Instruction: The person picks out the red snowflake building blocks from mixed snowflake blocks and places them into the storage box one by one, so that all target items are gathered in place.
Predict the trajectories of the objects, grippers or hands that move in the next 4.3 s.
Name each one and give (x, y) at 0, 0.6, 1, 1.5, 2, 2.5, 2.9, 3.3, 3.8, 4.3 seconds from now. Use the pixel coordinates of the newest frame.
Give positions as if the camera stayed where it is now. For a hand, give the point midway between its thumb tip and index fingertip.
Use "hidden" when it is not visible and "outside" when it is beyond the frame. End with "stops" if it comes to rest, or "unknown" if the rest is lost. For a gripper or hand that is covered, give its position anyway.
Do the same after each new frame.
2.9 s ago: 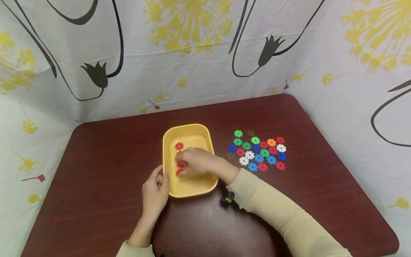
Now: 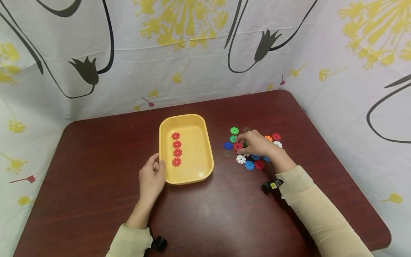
red snowflake block: (238, 147) (226, 138) (215, 139) (199, 143) (185, 151) (179, 163) (177, 171) stops
right hand: (239, 149) (227, 140) (217, 141) (201, 145) (187, 154) (182, 168) (181, 168) (190, 152) (209, 142) (226, 138)

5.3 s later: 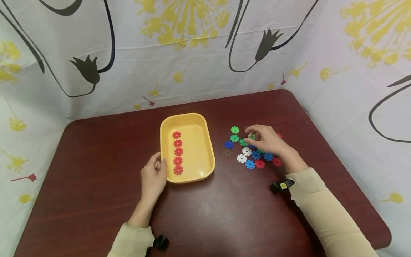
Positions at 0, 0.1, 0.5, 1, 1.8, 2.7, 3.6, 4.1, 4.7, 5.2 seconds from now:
red snowflake block: (260, 141) (260, 141) (260, 141) (260, 139) (260, 139) (260, 136) (251, 129) (236, 128) (228, 126) (218, 124)
right hand: (249, 137) (253, 138) (262, 141) (264, 140) (263, 139) (263, 137) (253, 131) (238, 130) (230, 129) (221, 127)

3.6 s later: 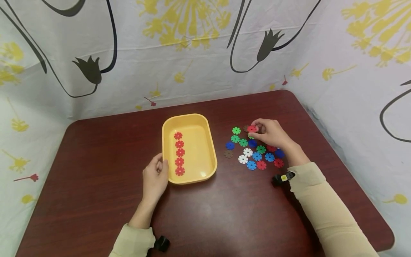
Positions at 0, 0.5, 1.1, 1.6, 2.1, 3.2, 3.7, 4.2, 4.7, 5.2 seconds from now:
red snowflake block: (252, 129) (238, 128) (229, 127) (220, 125) (209, 125) (191, 124) (191, 127) (192, 134) stops
right hand: (254, 131) (240, 130) (231, 129) (222, 128) (210, 127) (194, 127) (193, 129) (194, 127) (207, 124) (220, 125)

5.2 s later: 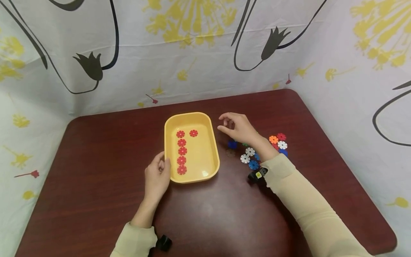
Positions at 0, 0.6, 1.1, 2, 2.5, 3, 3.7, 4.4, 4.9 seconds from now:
red snowflake block: (281, 136) (281, 136) (281, 136) (281, 136) (281, 136) (279, 133) (283, 131) (275, 126) (261, 124)
right hand: (222, 124) (235, 125) (245, 124) (269, 125) (281, 129) (284, 132) (286, 131) (278, 127) (264, 126)

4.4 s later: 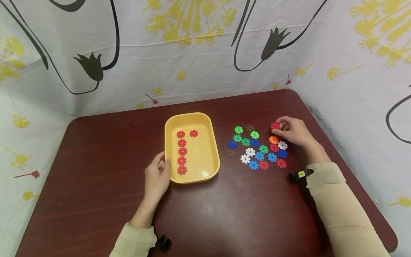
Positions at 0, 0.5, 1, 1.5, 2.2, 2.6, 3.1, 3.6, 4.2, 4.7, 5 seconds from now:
red snowflake block: (275, 126) (261, 124) (248, 126) (238, 128) (228, 129) (223, 128) (216, 128) (207, 129) (198, 128) (194, 133) (194, 140)
right hand: (278, 128) (264, 126) (250, 128) (241, 130) (230, 130) (225, 130) (218, 130) (209, 131) (200, 130) stops

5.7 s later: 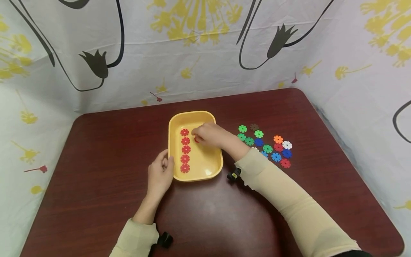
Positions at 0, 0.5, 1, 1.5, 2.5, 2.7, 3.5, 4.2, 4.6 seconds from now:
right hand: (200, 138) (199, 138) (211, 127) (221, 123) (244, 126) (247, 128) (265, 132) (278, 137) (283, 139)

